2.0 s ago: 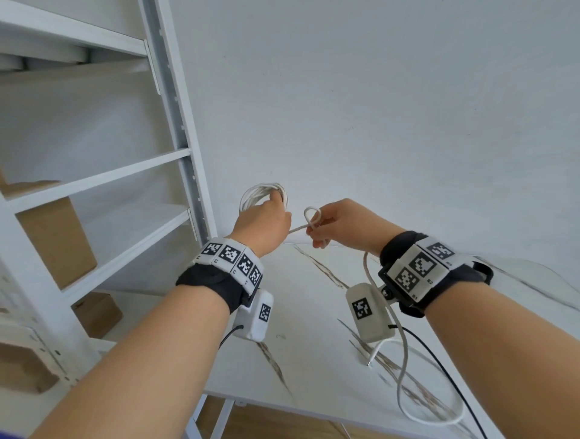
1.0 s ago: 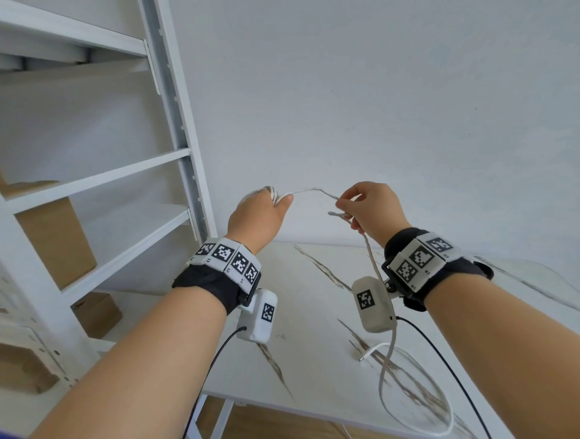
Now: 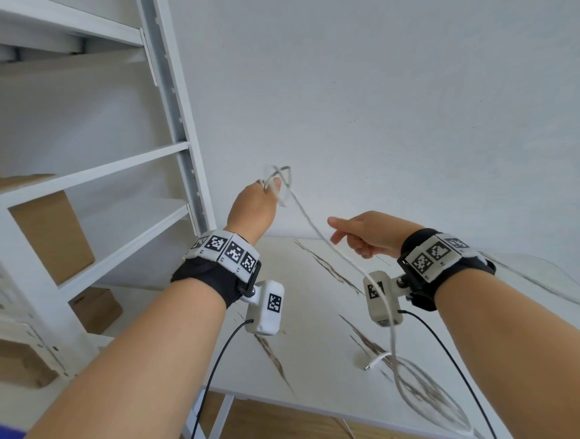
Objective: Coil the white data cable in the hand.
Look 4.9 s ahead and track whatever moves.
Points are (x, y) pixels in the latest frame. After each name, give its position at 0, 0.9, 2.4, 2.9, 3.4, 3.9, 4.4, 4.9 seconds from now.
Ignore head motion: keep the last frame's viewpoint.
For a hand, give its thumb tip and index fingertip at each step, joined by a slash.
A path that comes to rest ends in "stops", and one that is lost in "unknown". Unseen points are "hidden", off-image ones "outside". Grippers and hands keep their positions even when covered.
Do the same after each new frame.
white data cable: (277, 181) (246, 204) (287, 206) (288, 219) (290, 221) (281, 207) (272, 211) (277, 193)
left hand: (274, 177)/(274, 201) (277, 199)/(262, 209) (281, 164)/(295, 197) (287, 183)/(294, 214) (291, 184)/(297, 216) (270, 169)/(283, 193) (261, 176)/(275, 198) (257, 153)/(284, 172)
right hand: (329, 220)/(334, 246) (293, 277)/(299, 276) (337, 227)/(338, 230) (317, 216)/(315, 217) (316, 213)/(315, 217) (336, 206)/(336, 220) (351, 174)/(343, 176) (315, 228)/(323, 246)

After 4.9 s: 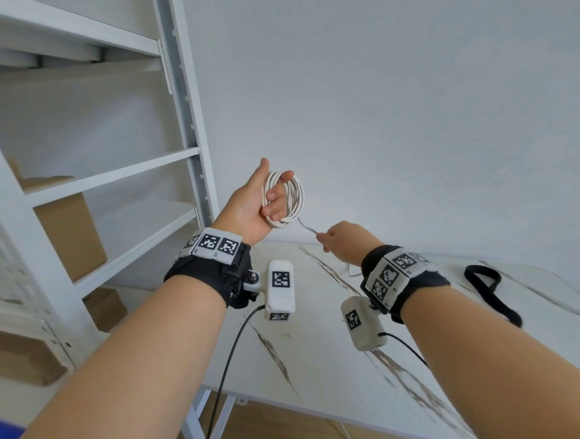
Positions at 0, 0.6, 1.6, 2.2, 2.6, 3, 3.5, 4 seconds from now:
white data cable: (285, 199) (265, 186) (297, 233) (300, 218) (287, 201) (273, 202) (252, 188) (279, 215)
left hand: (267, 160)/(293, 179) (271, 179)/(270, 179) (307, 213)/(309, 241) (301, 181)/(320, 210) (273, 169)/(300, 180) (262, 170)/(268, 183) (282, 183)/(270, 184) (301, 208)/(297, 230)
right hand: (321, 234)/(329, 252) (311, 272)/(314, 275) (341, 197)/(342, 207) (344, 210)/(342, 221) (323, 239)/(316, 251) (312, 271)/(308, 272) (304, 256)/(304, 257) (334, 209)/(334, 209)

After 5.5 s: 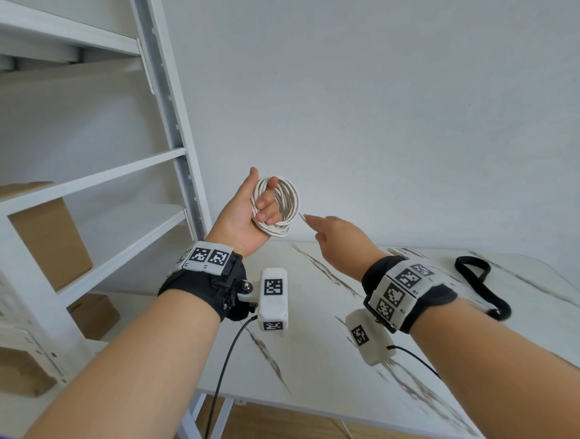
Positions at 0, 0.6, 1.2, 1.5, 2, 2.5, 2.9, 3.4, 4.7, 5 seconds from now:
white data cable: (277, 206) (278, 206) (283, 205) (277, 204) (281, 202) (290, 202) (281, 205) (287, 203) (296, 246) (292, 239)
left hand: (257, 169)/(278, 184) (265, 176)/(273, 188) (268, 173)/(278, 186) (258, 176)/(268, 187) (265, 175)/(269, 190) (264, 168)/(274, 192) (249, 170)/(268, 195) (263, 170)/(273, 194) (306, 208)/(297, 230) (294, 198)/(284, 225)
right hand: (321, 232)/(303, 213) (298, 241)/(294, 230) (306, 224)/(307, 234) (311, 246)/(299, 240) (294, 238)/(287, 230) (307, 200)/(298, 228) (311, 230)/(301, 236) (306, 200)/(301, 221) (310, 230)/(322, 241) (306, 230)/(309, 230)

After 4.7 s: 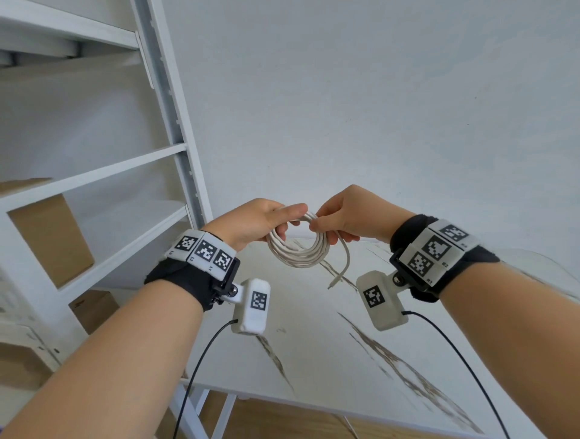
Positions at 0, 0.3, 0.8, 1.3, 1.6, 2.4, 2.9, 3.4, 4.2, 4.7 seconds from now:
white data cable: (298, 242) (294, 235) (294, 215) (304, 205) (314, 207) (313, 232) (321, 238) (316, 240) (309, 226) (317, 234)
left hand: (308, 203)/(299, 226) (296, 193)/(286, 221) (278, 175)/(281, 202) (276, 173)/(287, 202) (287, 180)/(298, 212) (316, 198)/(300, 224) (312, 194)/(313, 229) (306, 203)/(306, 231) (285, 201)/(290, 223) (296, 205)/(307, 229)
right hand: (312, 225)/(324, 237) (308, 226)/(311, 226) (315, 208)/(322, 231) (311, 209)/(307, 219) (321, 210)/(320, 218) (323, 227)/(332, 233) (331, 231)/(337, 234) (320, 227)/(322, 219) (322, 229)/(327, 219) (330, 235)/(331, 225)

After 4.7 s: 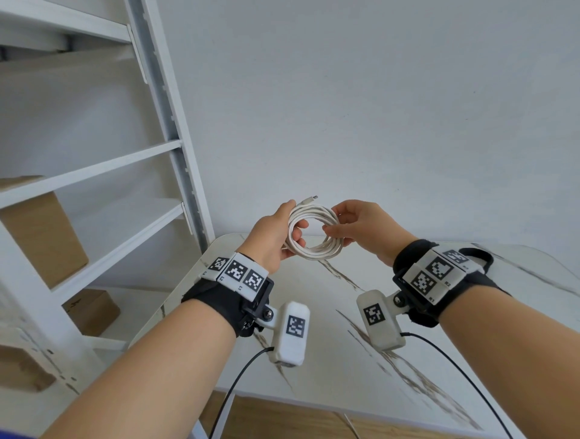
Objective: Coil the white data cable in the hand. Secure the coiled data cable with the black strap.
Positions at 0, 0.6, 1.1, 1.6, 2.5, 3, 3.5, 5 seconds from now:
white data cable: (314, 231) (335, 233) (404, 254) (427, 268) (393, 253) (373, 247) (337, 238) (319, 234)
black strap: (483, 263) (483, 263) (483, 263) (510, 283) (461, 297) (451, 285) (411, 250) (351, 285)
left hand: (294, 202)/(305, 226) (314, 208)/(320, 226) (386, 228)/(390, 245) (409, 240)/(414, 258) (376, 227)/(382, 244) (358, 223)/(362, 240) (319, 214)/(326, 232) (302, 208)/(310, 225)
right hand: (328, 232)/(329, 222) (355, 207)/(354, 224) (476, 252)/(466, 256) (524, 308)/(487, 302) (467, 268)/(446, 257) (428, 252)/(431, 258) (400, 229)/(372, 217) (334, 231)/(333, 223)

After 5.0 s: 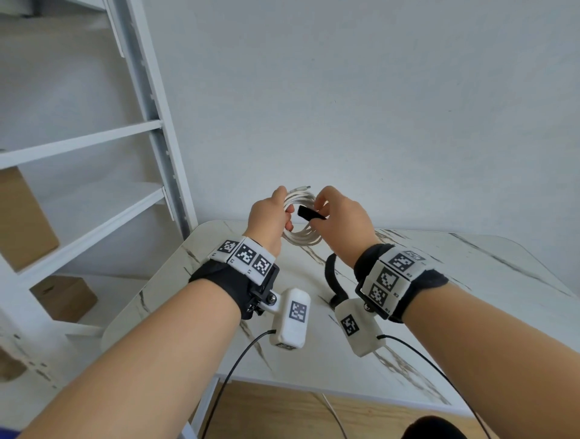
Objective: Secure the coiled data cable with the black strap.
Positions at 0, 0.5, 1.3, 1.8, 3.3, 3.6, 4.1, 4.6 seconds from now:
white data cable: (302, 219) (313, 213) (320, 214) (320, 220) (316, 248) (308, 239) (301, 226) (290, 228)
black strap: (331, 267) (344, 267) (343, 265) (338, 255) (324, 251) (311, 265) (304, 252) (304, 209)
left hand: (285, 193)/(293, 210) (298, 185)/(305, 205) (306, 186)/(317, 207) (316, 193)/(312, 210) (330, 210)/(318, 220) (311, 202)/(309, 212) (291, 192)/(290, 205) (283, 196)/(282, 207)
right hand: (316, 216)/(316, 209) (327, 210)/(335, 207) (329, 201)/(328, 200) (323, 208)/(325, 205) (343, 170)/(339, 180) (336, 185)/(344, 199) (300, 257)/(314, 260) (325, 211)/(323, 220)

